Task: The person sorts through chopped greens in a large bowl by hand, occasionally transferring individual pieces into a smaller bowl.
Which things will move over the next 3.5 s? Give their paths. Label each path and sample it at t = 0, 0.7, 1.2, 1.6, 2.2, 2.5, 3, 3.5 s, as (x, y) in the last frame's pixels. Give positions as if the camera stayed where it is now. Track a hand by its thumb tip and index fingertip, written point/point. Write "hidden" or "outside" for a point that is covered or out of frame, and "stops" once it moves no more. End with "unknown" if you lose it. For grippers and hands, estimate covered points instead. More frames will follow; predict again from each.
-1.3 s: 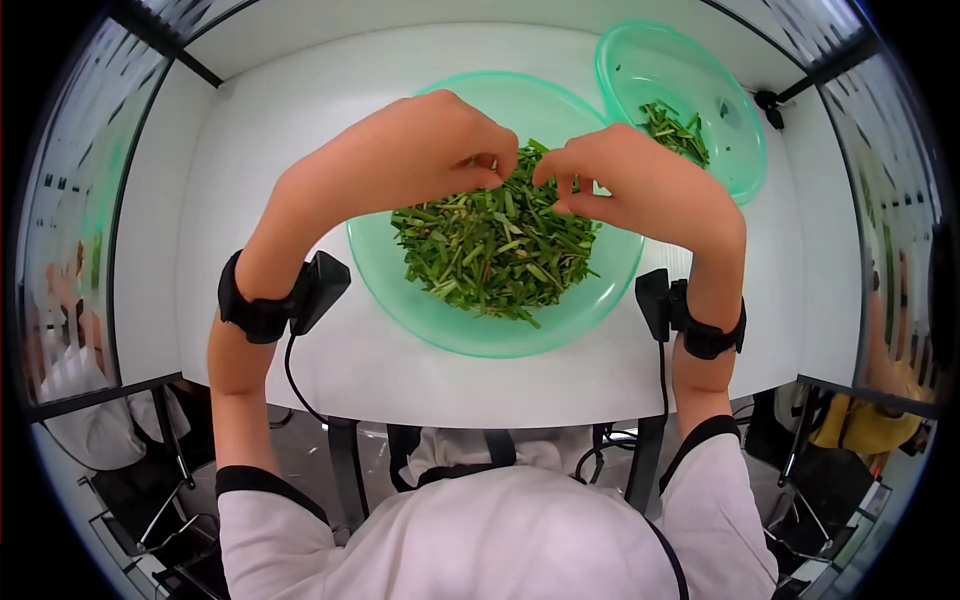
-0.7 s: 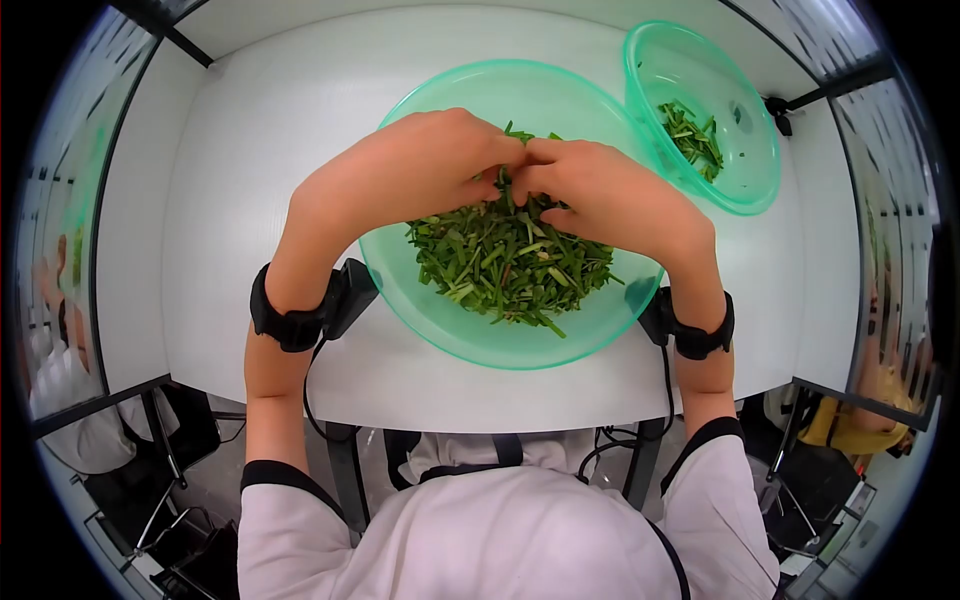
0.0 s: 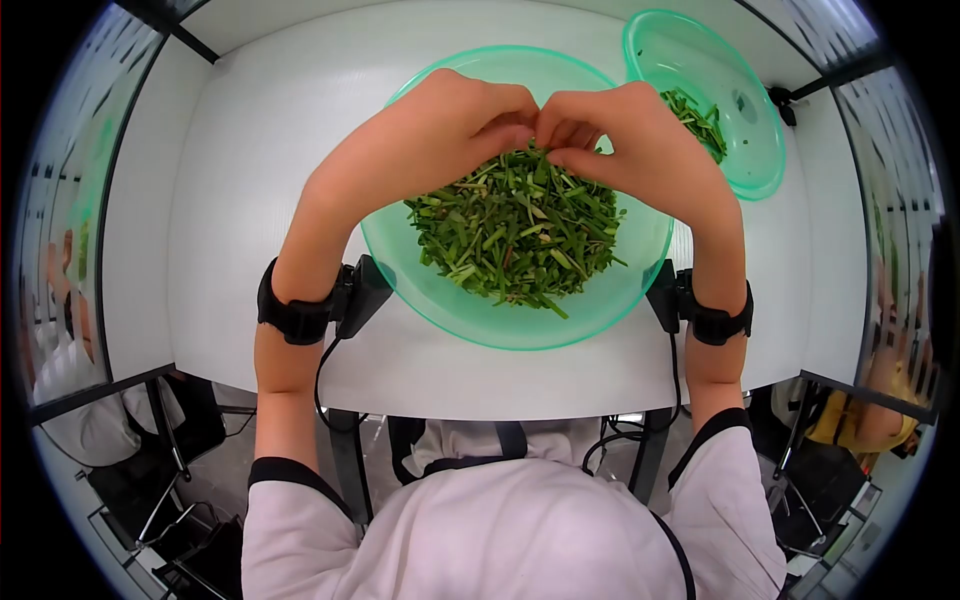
small green leaf strip: hidden hidden hidden hidden (543, 146) (531, 131) (535, 125) (519, 121)
left hand: (516, 145)/(521, 132) (525, 158)/(532, 143) (499, 143)/(518, 148) (527, 121)/(526, 148) (543, 135)/(533, 148) (523, 125)/(525, 126) (498, 130)/(538, 123) (492, 135)/(533, 129)
right hand: (555, 159)/(546, 144) (557, 144)/(556, 133) (573, 196)/(587, 184) (576, 162)/(582, 154) (549, 167)/(563, 143) (590, 140)/(608, 135) (610, 178)/(604, 154) (588, 166)/(583, 150)

